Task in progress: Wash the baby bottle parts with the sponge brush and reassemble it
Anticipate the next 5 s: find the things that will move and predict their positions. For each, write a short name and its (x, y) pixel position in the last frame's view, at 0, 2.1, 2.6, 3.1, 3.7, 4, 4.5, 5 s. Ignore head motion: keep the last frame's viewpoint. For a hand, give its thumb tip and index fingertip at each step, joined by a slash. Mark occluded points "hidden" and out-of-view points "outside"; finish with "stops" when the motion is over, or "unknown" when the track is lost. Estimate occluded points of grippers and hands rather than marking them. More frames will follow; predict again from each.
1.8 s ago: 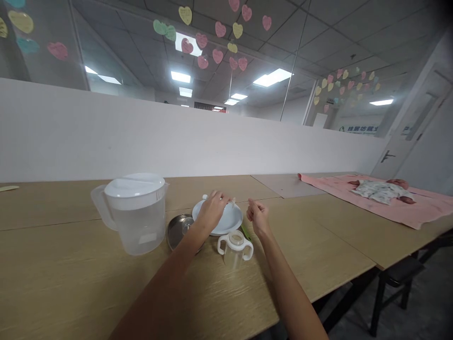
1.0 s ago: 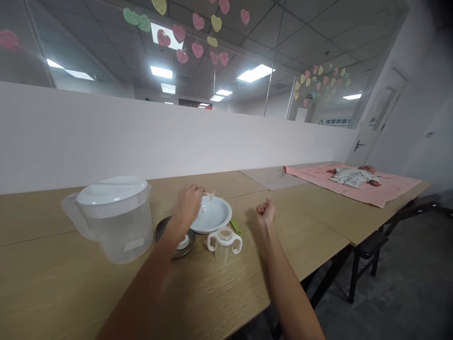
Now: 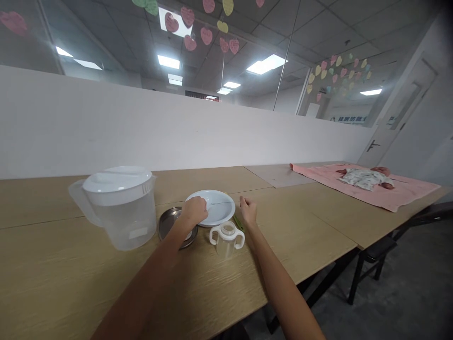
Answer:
clear baby bottle with white handles: (227, 238) (221, 239) (213, 233) (217, 236) (221, 239) (222, 240) (217, 239) (217, 236)
white screw ring with nipple: (188, 235) (184, 234) (211, 214) (251, 219) (232, 220) (227, 220) (225, 225) (224, 221)
left hand: (204, 210)/(205, 213) (182, 233)/(187, 227) (205, 208)/(198, 221) (240, 224)/(240, 230) (227, 238)/(232, 225) (223, 241)/(229, 227) (218, 238)/(217, 223) (222, 239)/(215, 217)
right hand: (242, 197)/(243, 207) (230, 225)/(226, 221) (204, 223)/(213, 197) (243, 221)/(248, 204) (229, 223)/(228, 220) (225, 223)/(225, 220) (221, 227)/(223, 218) (222, 226)/(225, 215)

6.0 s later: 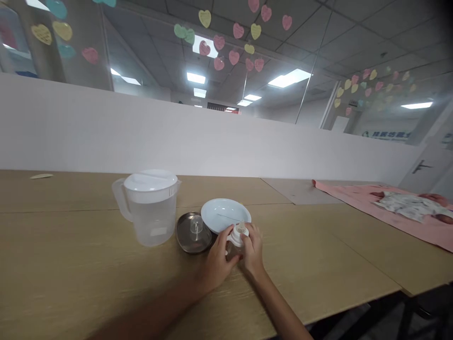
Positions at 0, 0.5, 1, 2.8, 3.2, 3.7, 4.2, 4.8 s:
clear bottle cap: (196, 226) (196, 226) (196, 226) (196, 226) (196, 226) (212, 224) (235, 222) (236, 226)
left hand: (237, 254)/(234, 227) (238, 254)/(235, 227) (238, 256)/(233, 236) (236, 250)/(231, 227) (234, 253)/(232, 229) (197, 230)/(197, 211) (234, 229)/(234, 204) (238, 238)/(236, 216)
right hand: (243, 233)/(236, 231) (246, 230)/(234, 223) (248, 230)/(240, 230) (236, 237)/(236, 223) (233, 238)/(234, 228) (231, 239)/(235, 226) (228, 238)/(242, 218) (230, 237)/(240, 219)

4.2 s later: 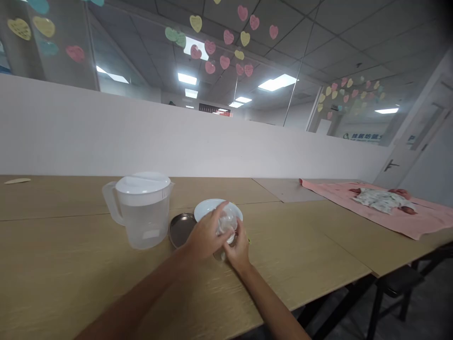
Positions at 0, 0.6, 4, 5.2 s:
left hand: (226, 228)/(226, 204) (231, 236)/(228, 216) (231, 193)/(223, 136) (229, 233)/(231, 227)

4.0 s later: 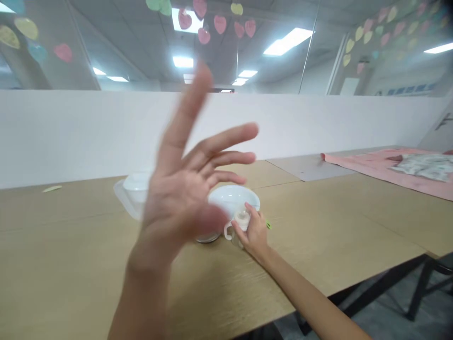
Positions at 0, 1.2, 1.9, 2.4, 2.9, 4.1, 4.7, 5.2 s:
white screw ring with nipple: (243, 220) (243, 218) (244, 217) (244, 215) (243, 218) (245, 212) (243, 200) (231, 178)
clear bottle cap: (243, 214) (244, 211) (227, 196) hidden hidden hidden hidden hidden
left hand: (237, 182)/(214, 93) (245, 221)/(247, 214) (222, 202)/(233, 189) (229, 220)/(241, 216) (236, 222)/(255, 206) (253, 220)/(248, 189) (249, 209)/(247, 183) (242, 185)/(229, 166)

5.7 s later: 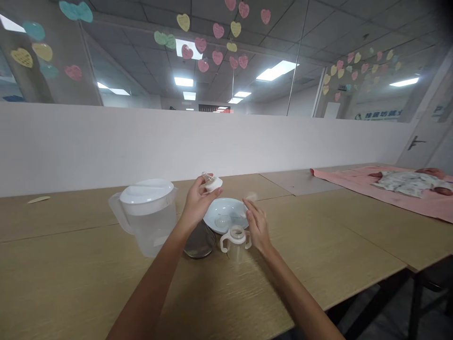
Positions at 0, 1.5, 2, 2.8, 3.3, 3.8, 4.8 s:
translucent pitcher with white lid: (150, 217) (150, 217) (150, 217) (150, 217) (150, 217) (161, 211) (179, 202)
white screw ring with nipple: (213, 183) (231, 206) (237, 208) (240, 215) (236, 219) (232, 223) (232, 223)
left hand: (223, 188)/(216, 177) (239, 214)/(232, 203) (237, 203)/(235, 208) (219, 221)/(220, 212) (148, 181)/(143, 180) unknown
right hand: (248, 212)/(242, 201) (239, 202)/(234, 200) (242, 207)/(232, 197) (237, 220)/(238, 213) (239, 223)/(238, 223) (256, 206)/(255, 205) (266, 217)/(265, 219)

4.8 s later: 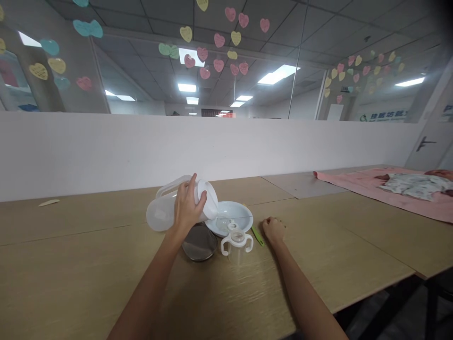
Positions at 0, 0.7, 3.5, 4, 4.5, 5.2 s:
translucent pitcher with white lid: (180, 206) (190, 205) (155, 218) stops
left hand: (204, 192)/(196, 175) (183, 180)/(177, 167) unknown

